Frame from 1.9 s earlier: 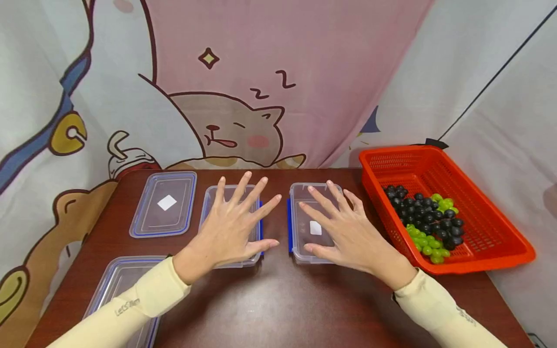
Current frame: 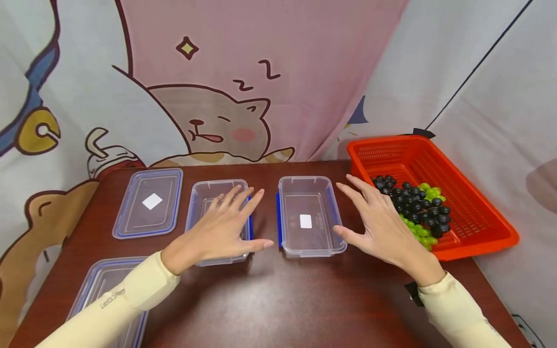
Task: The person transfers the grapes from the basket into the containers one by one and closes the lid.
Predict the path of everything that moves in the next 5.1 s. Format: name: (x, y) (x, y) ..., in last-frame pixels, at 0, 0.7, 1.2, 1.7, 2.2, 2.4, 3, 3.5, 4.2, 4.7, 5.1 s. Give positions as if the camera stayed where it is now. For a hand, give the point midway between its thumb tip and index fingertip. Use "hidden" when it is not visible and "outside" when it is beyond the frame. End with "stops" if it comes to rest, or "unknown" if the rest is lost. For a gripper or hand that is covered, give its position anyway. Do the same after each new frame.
right hand: (343, 206) (354, 203) (361, 204) (366, 205) (377, 204) (380, 204) (385, 199) (391, 195) (394, 193) (399, 194) (403, 195)

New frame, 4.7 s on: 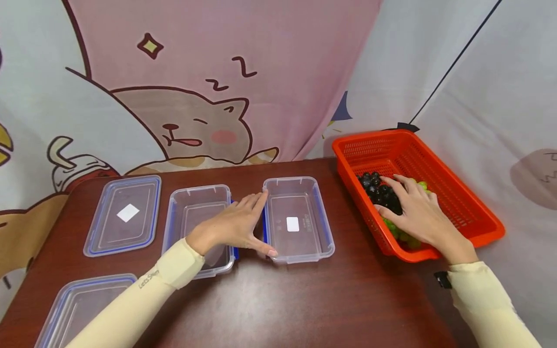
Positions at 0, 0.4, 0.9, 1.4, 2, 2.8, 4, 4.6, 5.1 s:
black grape bunch: (393, 200) (393, 200) (393, 200) (402, 202) (405, 202) (415, 196) (407, 186) (386, 184) (373, 180)
right hand: (386, 192) (390, 193) (395, 196) (398, 199) (403, 195) (420, 182) (421, 165) (402, 162) (387, 159)

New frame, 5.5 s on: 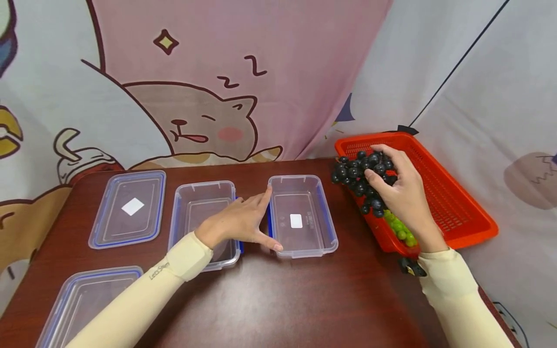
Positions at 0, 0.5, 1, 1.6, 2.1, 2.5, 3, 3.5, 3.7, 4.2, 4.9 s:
black grape bunch: (365, 177) (351, 180) (339, 184) (322, 187) (312, 189) (307, 191) (302, 194) (299, 195) (298, 197) (296, 201) (296, 204)
right hand: (376, 158) (359, 163) (348, 165) (331, 169) (319, 173) (313, 176) (307, 179) (302, 179) (301, 182) (299, 189) (305, 193)

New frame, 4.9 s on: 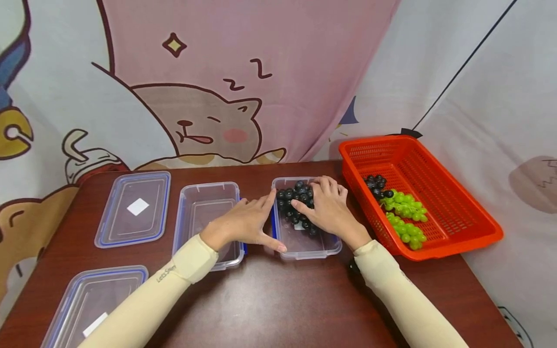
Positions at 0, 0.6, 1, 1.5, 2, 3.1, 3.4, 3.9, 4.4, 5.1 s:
right hand: (308, 194) (298, 202) (301, 201) (292, 206) (291, 207) (341, 197) (355, 194) (370, 182) (378, 179) (378, 190)

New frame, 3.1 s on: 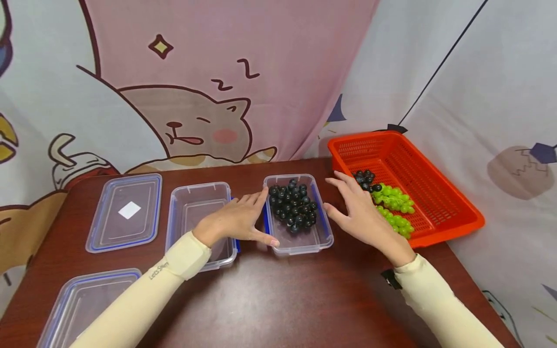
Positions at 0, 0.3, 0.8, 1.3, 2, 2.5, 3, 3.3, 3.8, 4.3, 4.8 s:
black grape bunch: (366, 181) (366, 181) (366, 181) (366, 181) (364, 183) (365, 184) (367, 183) (372, 175) (377, 165) (379, 160) (366, 162)
right hand: (331, 192) (344, 189) (359, 177) (366, 174) (366, 185) (365, 186) (370, 183) (378, 173) (389, 161) (392, 158) (380, 160)

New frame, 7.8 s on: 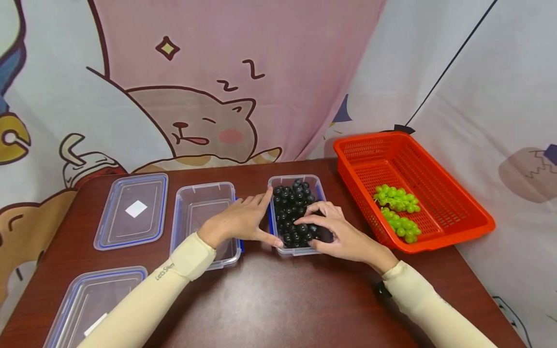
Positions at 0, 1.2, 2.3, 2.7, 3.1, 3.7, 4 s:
right hand: (311, 233) (325, 215) (288, 210) (288, 211) (295, 208) (327, 201) (356, 193)

